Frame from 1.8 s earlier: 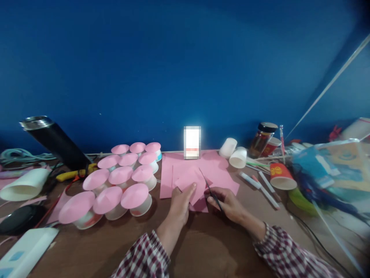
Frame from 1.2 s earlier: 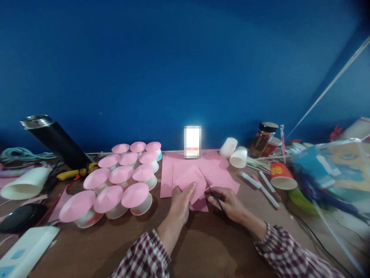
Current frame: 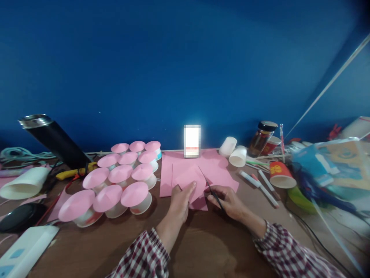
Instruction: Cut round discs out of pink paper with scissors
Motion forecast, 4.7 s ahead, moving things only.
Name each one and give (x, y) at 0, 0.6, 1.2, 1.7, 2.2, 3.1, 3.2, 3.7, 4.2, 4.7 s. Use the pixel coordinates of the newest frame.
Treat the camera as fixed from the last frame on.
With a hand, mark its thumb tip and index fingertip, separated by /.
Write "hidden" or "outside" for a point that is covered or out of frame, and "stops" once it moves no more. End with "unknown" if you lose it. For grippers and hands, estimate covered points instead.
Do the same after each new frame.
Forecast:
black-handled scissors: (210, 188) (210, 189) (210, 189) (210, 189) (211, 189) (222, 179) (223, 180) (213, 178) (209, 184) (210, 184)
small pink paper piece: (191, 179) (191, 179) (191, 178) (191, 179) (193, 179) (200, 186) (201, 188) (197, 181) (188, 175) (187, 174)
left hand: (197, 181)/(194, 181) (197, 182)/(192, 181) (194, 180)/(191, 180) (195, 180)/(191, 181) (196, 180)/(194, 181) (203, 186)/(202, 184) (207, 190)/(205, 189) (202, 185)/(202, 185) (195, 181)/(194, 184) unknown
right hand: (208, 196)/(205, 195) (207, 196)/(205, 195) (207, 197)/(205, 195) (207, 197)/(204, 194) (208, 197)/(206, 196) (214, 186)/(213, 177) (215, 189)/(213, 177) (206, 175)/(208, 176) (201, 191)/(204, 180) (205, 193)/(209, 181)

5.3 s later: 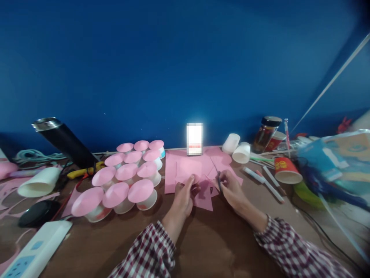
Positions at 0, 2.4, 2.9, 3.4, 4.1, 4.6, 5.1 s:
black-handled scissors: (218, 178) (209, 184) (206, 183) (205, 185) stops
right hand: (213, 180)/(221, 181) (206, 187)/(203, 181) (202, 190)/(200, 183) (202, 191)/(198, 184) (200, 193)/(196, 186) stops

